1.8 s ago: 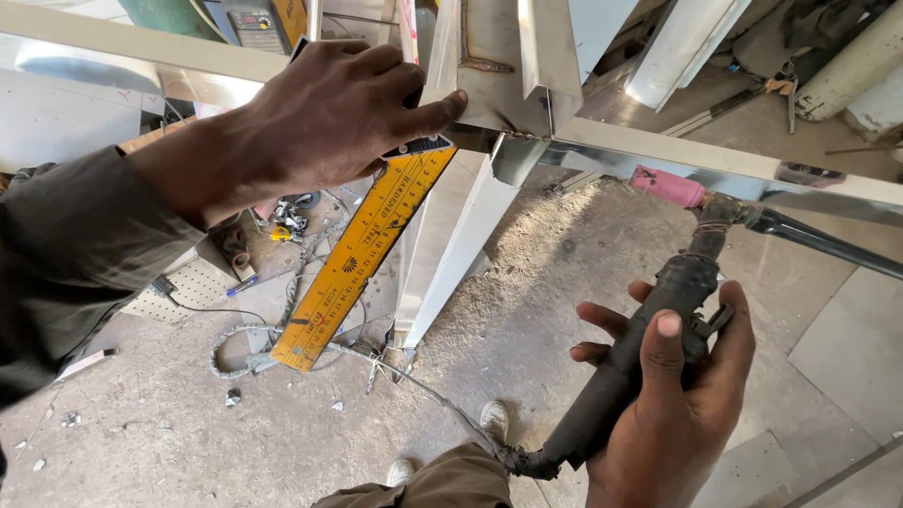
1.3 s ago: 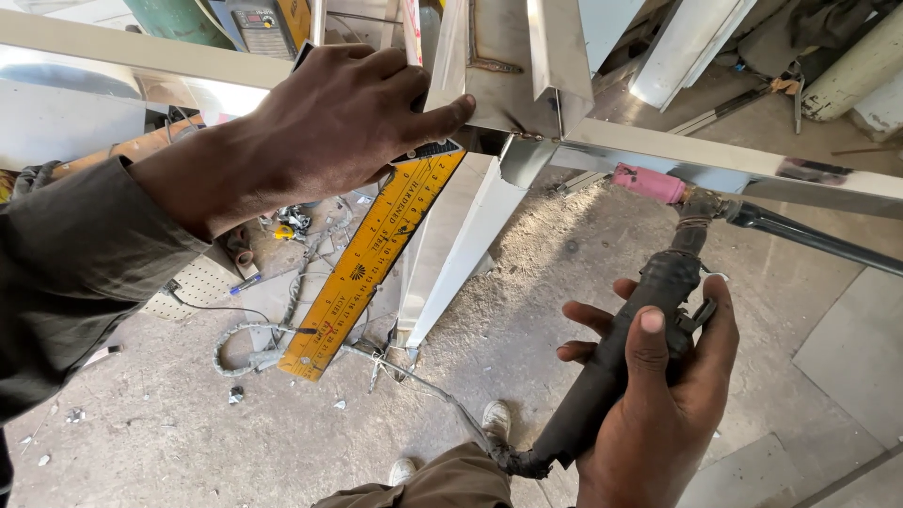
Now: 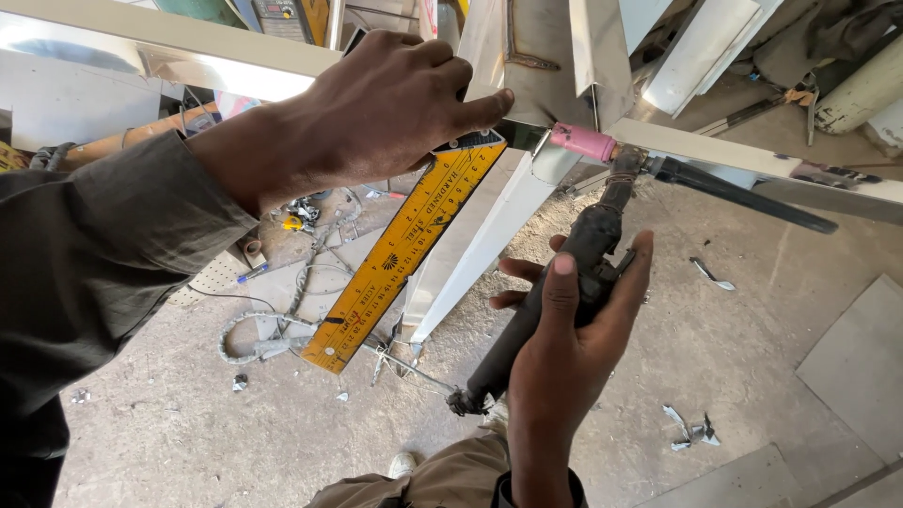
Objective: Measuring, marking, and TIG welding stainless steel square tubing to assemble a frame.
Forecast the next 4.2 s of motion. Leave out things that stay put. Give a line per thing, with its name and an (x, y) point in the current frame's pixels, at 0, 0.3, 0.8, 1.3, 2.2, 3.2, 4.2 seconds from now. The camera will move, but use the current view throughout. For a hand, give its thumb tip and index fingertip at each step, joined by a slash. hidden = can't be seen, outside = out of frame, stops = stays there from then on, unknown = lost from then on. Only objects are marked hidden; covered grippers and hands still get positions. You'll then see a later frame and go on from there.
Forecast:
TIG welding torch with pink nozzle: (581, 254) (564, 252) (562, 248) (565, 250) (552, 247) stops
left hand: (441, 118)/(503, 93) (443, 120)/(500, 94) (440, 124)/(503, 93) (446, 121)/(501, 94) (448, 129)/(463, 102) (451, 121)/(460, 101) (440, 113)/(442, 119)
right hand: (567, 257)/(648, 234) (540, 255)/(626, 236) (542, 256)/(623, 241) (546, 258)/(623, 239) (519, 253)/(608, 240) stops

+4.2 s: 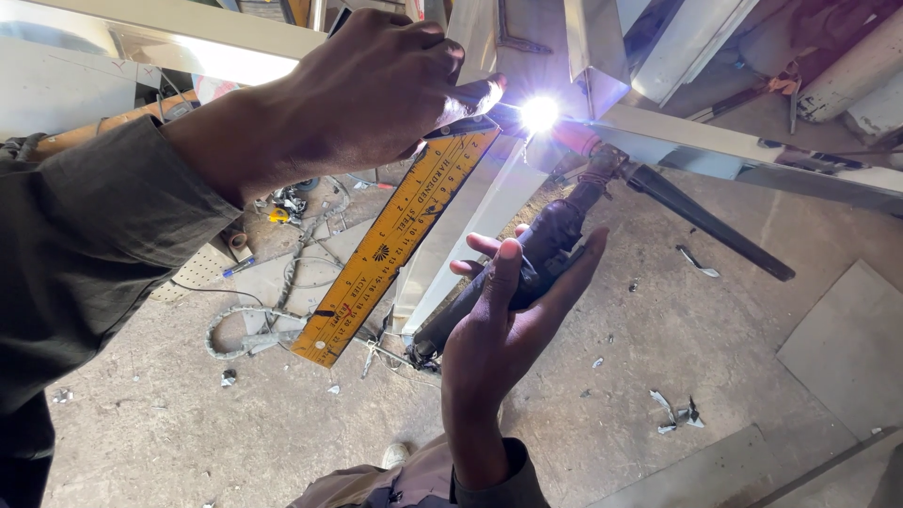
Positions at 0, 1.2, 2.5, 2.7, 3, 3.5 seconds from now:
yellow steel try square: (395, 238) (399, 233) (7, 367) outside outside outside
TIG welding torch with pink nozzle: (547, 240) (571, 244) (359, 323) (301, 339) (44, 354) outside
left hand: (430, 103)/(432, 109) (440, 110)/(491, 78) outside outside outside outside
right hand: (512, 246)/(604, 234) (549, 255)/(621, 238) (327, 355)/(379, 301) (273, 381)/(313, 339) (6, 387)/(71, 331) outside

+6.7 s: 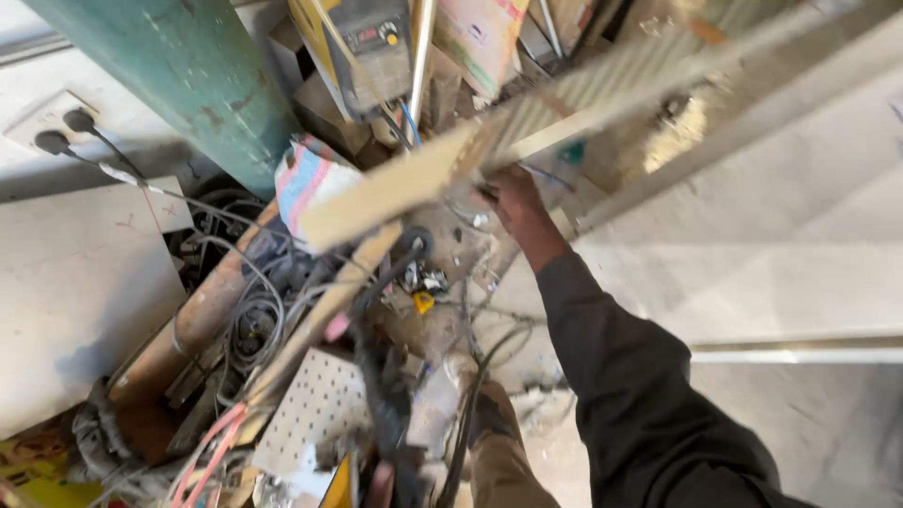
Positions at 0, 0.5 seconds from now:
right hand: (490, 172)/(492, 157) outside

